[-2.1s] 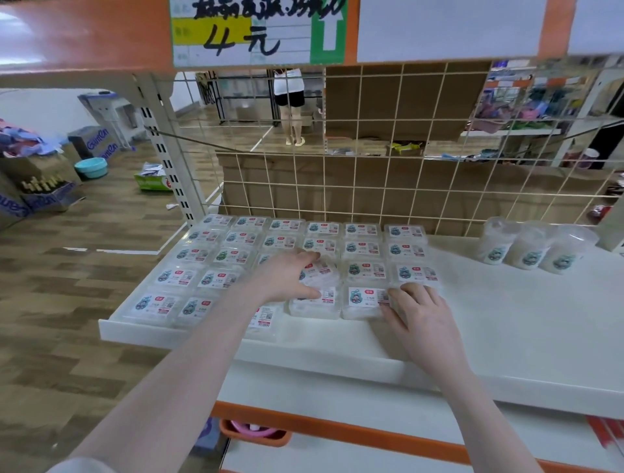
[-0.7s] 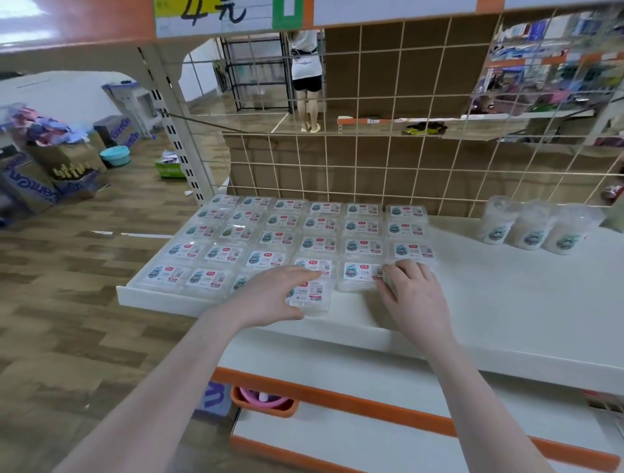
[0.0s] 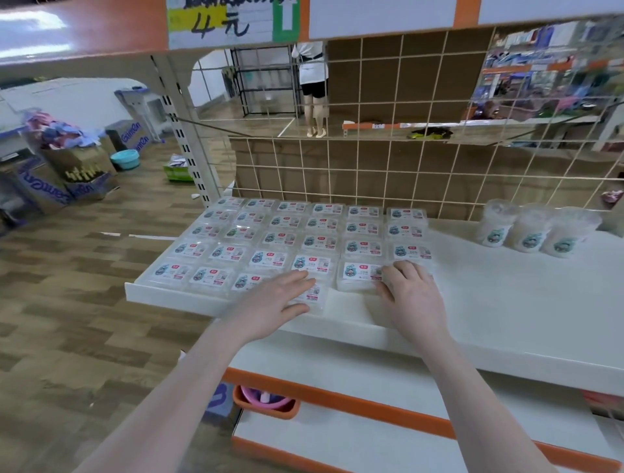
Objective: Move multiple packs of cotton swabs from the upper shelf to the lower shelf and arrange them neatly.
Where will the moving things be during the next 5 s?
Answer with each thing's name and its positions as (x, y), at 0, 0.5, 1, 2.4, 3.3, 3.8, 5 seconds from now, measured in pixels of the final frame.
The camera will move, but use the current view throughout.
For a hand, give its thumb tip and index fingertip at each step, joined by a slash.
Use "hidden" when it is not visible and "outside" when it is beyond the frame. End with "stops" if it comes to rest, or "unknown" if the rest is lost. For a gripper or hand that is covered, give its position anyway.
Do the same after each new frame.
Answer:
left hand: (310, 302)/(317, 272) (312, 293)/(318, 267) (453, 332)/(458, 290) outside outside outside outside
right hand: (380, 279)/(387, 284) (426, 328)/(437, 320) outside outside outside outside unknown

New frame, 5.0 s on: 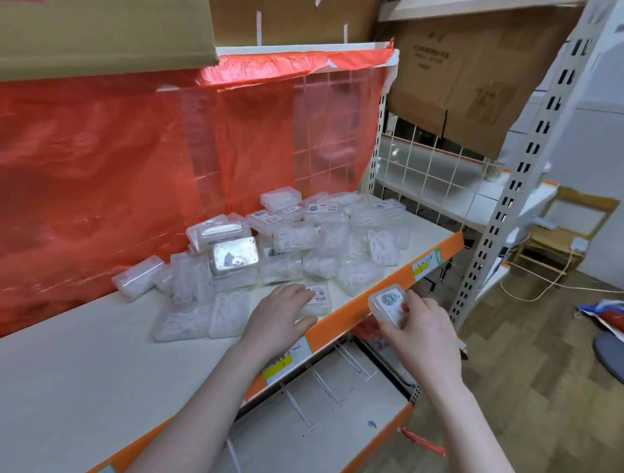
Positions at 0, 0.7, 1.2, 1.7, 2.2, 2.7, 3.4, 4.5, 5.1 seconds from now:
flat clear cotton swab box: (388, 305) (383, 311) (243, 334) outside hidden hidden hidden hidden hidden
flat clear cotton swab box: (312, 299) (308, 296) (117, 400) hidden hidden hidden hidden hidden hidden
left hand: (318, 310)/(317, 284) (322, 304)/(313, 264) (139, 416)/(107, 355) unknown
right hand: (381, 309)/(400, 309) (383, 327)/(388, 298) (243, 352)/(245, 310) outside unknown

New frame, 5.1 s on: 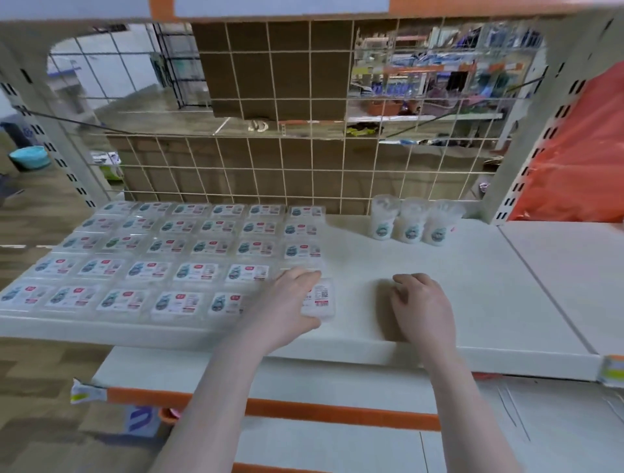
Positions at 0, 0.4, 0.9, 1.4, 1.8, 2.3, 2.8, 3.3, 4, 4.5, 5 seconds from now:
flat clear cotton swab box: (313, 298) (318, 307) (321, 312) (295, 317) (295, 317) (295, 317) hidden hidden hidden hidden hidden
left hand: (323, 311)/(325, 259) (323, 321)/(320, 271) (338, 304)/(318, 268) (316, 304)/(307, 271) (332, 309)/(324, 275) (496, 334)/(486, 293) outside outside outside outside/(623, 217) outside/(616, 212)
right hand: (399, 291)/(398, 286) (396, 296)/(394, 294) (398, 295)/(396, 293) (404, 309)/(401, 304) (451, 359)/(459, 351) outside outside outside outside outside outside

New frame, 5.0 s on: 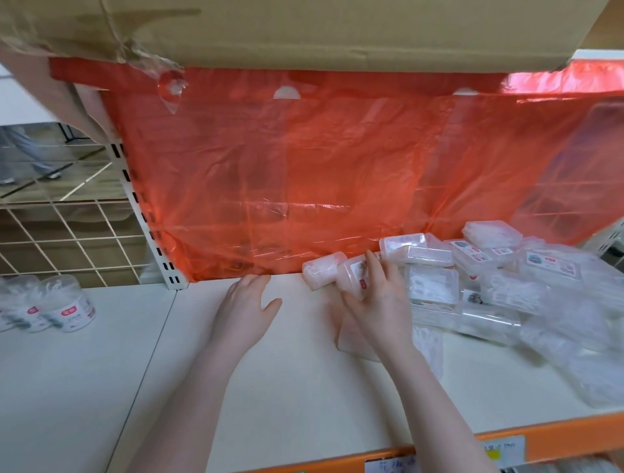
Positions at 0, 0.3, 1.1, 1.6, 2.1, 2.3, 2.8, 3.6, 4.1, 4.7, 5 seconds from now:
round clear cotton swab tub: (324, 270) (324, 270) (307, 284) (265, 310) (273, 305) (271, 306) (240, 328) outside outside outside outside
flat clear cotton swab box: (358, 277) (380, 285) (395, 308) (362, 307) (364, 317) (361, 315) (329, 333) (65, 455) (21, 411) (35, 375) (23, 374)
left hand: (277, 293)/(267, 269) (308, 281)/(303, 260) (307, 298)/(299, 271) (280, 287)/(261, 283) (272, 311)/(293, 271) (264, 308)/(288, 277) (255, 317)/(232, 293) outside outside outside outside
right hand: (346, 288)/(368, 248) (365, 299)/(392, 251) (385, 329)/(408, 281) (350, 328)/(369, 280) (359, 337)/(369, 295) (358, 335)/(366, 296) (335, 366)/(332, 306) outside/(29, 434) outside outside outside

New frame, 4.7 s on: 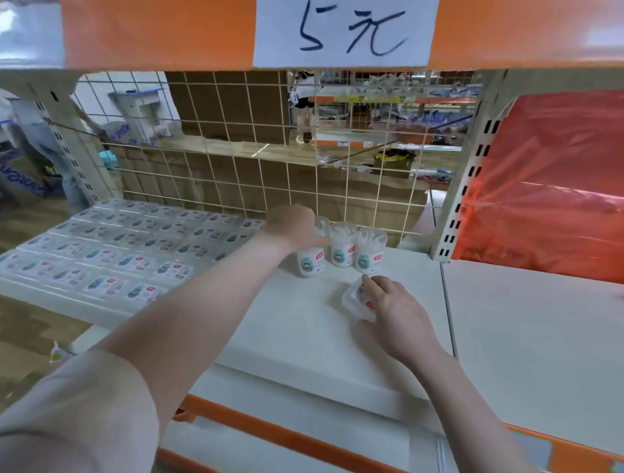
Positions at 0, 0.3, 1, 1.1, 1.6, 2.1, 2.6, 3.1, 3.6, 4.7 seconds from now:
flat clear cotton swab box: (361, 299) (347, 294) (343, 292) (346, 293) (307, 288) (153, 258) (100, 230) (89, 199) (87, 198) (80, 202)
left hand: (331, 237)/(302, 232) (327, 238)/(299, 233) (332, 237)/(305, 230) (327, 229)/(300, 227) (242, 250)/(229, 244) (100, 259)/(93, 249) (59, 249)/(63, 248) (62, 244)/(59, 238) (55, 241)/(64, 243) (54, 235)/(64, 222)
right hand: (359, 315)/(359, 273) (346, 310)/(349, 267) (339, 309)/(346, 263) (342, 308)/(349, 262) (307, 306)/(306, 261) (167, 272)/(179, 232) (118, 247)/(127, 210) (103, 212)/(109, 187) (95, 215)/(108, 190) (95, 218)/(90, 199)

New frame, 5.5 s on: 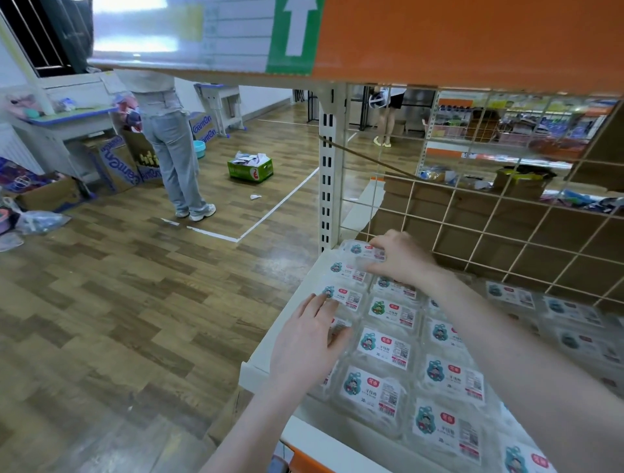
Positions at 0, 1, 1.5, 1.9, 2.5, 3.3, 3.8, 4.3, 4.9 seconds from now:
left hand: (354, 324)/(340, 294) (353, 327)/(339, 326) (352, 350)/(336, 326) (503, 406)/(485, 350) unknown
right hand: (357, 265)/(369, 248) (374, 252)/(381, 242) (493, 342)/(514, 326) outside unknown

